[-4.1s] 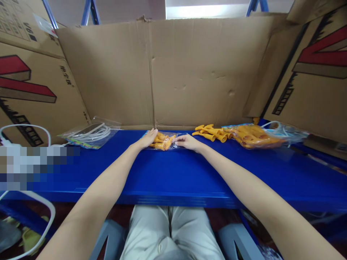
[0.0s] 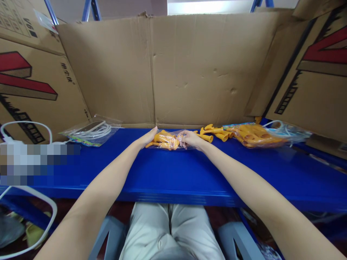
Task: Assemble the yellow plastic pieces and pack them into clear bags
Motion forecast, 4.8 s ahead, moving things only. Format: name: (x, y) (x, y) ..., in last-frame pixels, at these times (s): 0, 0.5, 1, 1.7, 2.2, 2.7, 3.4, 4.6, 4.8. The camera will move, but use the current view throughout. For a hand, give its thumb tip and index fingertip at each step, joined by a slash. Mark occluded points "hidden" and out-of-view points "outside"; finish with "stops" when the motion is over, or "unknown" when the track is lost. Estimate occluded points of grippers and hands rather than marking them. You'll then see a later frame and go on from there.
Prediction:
clear bag with colorful header: (167, 140) (167, 140) (167, 140) (163, 141) (170, 143) (174, 148) (170, 152) stops
right hand: (177, 139)/(179, 136) (178, 141)/(178, 137) (179, 138)/(179, 136) (184, 139)/(184, 141) (191, 132)/(190, 133) (186, 135)/(189, 130) (181, 138)/(181, 133) (188, 140)/(186, 143) (187, 139)/(184, 143)

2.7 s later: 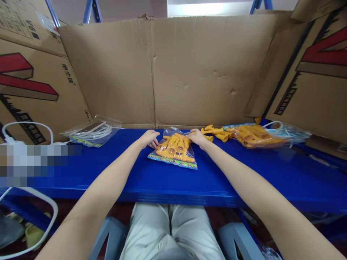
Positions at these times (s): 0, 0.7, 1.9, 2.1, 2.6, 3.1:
clear bag with colorful header: (174, 148) (170, 153) (172, 152) (171, 152) (170, 151) (169, 155)
left hand: (160, 133)/(160, 136) (159, 138)/(156, 136) (154, 140)/(156, 143) (155, 139)/(156, 143) (155, 138)/(156, 142) (159, 134)/(164, 135)
right hand: (186, 136)/(189, 131) (182, 139)/(181, 133) (188, 141)/(186, 143) (187, 140)/(184, 143) (179, 139)/(183, 137) (181, 141)/(181, 142)

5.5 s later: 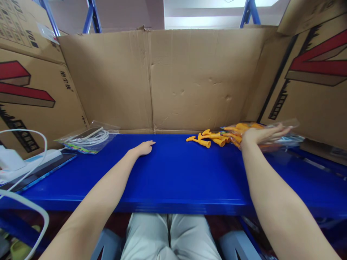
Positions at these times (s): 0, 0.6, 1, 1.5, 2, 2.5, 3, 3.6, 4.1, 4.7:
clear bag with colorful header: (88, 139) (88, 139) (88, 139) (88, 139) (119, 141) (140, 139) (168, 146) (160, 141) (153, 140) (158, 143)
yellow plastic horn: (200, 142) (200, 142) (200, 142) (200, 142) (200, 142) (200, 142) (200, 142) (195, 143) (193, 144) (182, 145)
left hand: (150, 146)/(155, 142) (151, 146)/(155, 142) (149, 145)/(153, 141) (124, 142)/(113, 142) (138, 143)/(134, 141) (154, 145)/(147, 148) (160, 146)/(154, 153) (155, 143)/(153, 146) (149, 141)/(146, 142) (151, 141)/(145, 142)
right hand: (267, 132)/(280, 122) (210, 127)/(206, 124) (196, 143)/(194, 141) (196, 142)/(194, 141) (195, 143)/(192, 141) (196, 142)/(194, 140) (196, 142)/(194, 141) (196, 141)/(195, 139) (197, 147)/(198, 145) (188, 145)/(187, 141)

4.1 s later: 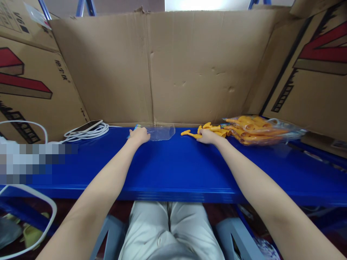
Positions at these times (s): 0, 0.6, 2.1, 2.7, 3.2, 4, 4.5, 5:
clear bag with colorful header: (153, 133) (158, 136) (146, 138) (150, 137) (156, 137) (168, 137) stops
yellow plastic horn: (194, 135) (183, 135) (178, 136) (175, 139) (170, 141) (167, 141) (161, 142) (161, 142)
left hand: (150, 134)/(146, 135) (151, 133)/(146, 135) (171, 141)/(172, 141) (171, 140)/(172, 141) (144, 128)/(139, 129) (156, 127)/(157, 132) (151, 124)/(156, 127) (154, 125)/(159, 129)
right hand: (197, 140)/(198, 138) (188, 138)/(188, 134) (179, 138)/(179, 136) (177, 142)/(176, 140) (177, 144)/(176, 141) (177, 145)/(174, 140) (173, 146)/(168, 139) (173, 145)/(169, 140)

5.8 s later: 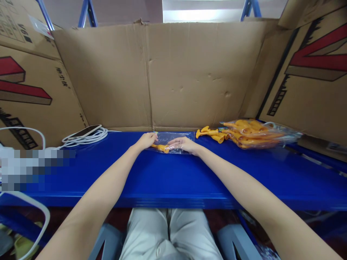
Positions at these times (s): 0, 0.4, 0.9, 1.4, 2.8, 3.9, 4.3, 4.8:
clear bag with colorful header: (169, 142) (158, 140) (159, 141) (161, 141) (169, 144) (163, 141) stops
yellow plastic horn: (158, 147) (150, 145) (150, 145) (153, 146) (164, 149) (154, 147) stops
yellow plastic horn: (207, 133) (207, 133) (203, 133) (181, 141) (167, 139) (157, 137) stops
yellow plastic horn: (215, 137) (215, 137) (215, 137) (215, 137) (215, 137) (215, 137) (203, 139) (195, 139)
left hand: (157, 135)/(158, 140) (147, 141)/(148, 140) (150, 141)/(149, 139) (152, 142)/(152, 138) (161, 141)/(163, 139) (155, 140)/(156, 137) stops
right hand: (170, 148)/(167, 145) (201, 132)/(198, 128) (208, 136)/(208, 133) (186, 144)/(183, 140) (174, 145)/(173, 140) (194, 134)/(192, 132) (201, 135)/(201, 137) (197, 141)/(191, 138)

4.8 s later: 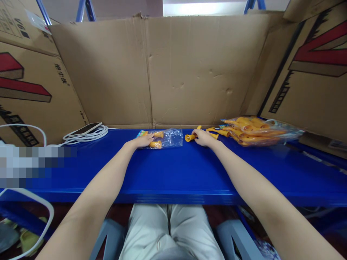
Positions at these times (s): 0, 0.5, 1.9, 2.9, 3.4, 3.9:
yellow plastic horn: (153, 144) (153, 144) (153, 149) (157, 148) (159, 148) (161, 146)
yellow plastic horn: (155, 135) (155, 135) (159, 139) (161, 139) stops
yellow plastic horn: (195, 136) (196, 135) (179, 139) (180, 139) (171, 137) (166, 137)
left hand: (154, 138)/(154, 134) (154, 138)/(155, 134) (158, 134)/(158, 139) (157, 134)/(157, 137) (156, 130)/(156, 129) (159, 133)/(159, 131)
right hand: (197, 139)/(192, 136) (198, 137)/(198, 136) (182, 140)/(184, 139) (182, 141)/(184, 140) (177, 140)/(177, 137) (176, 143)/(171, 140)

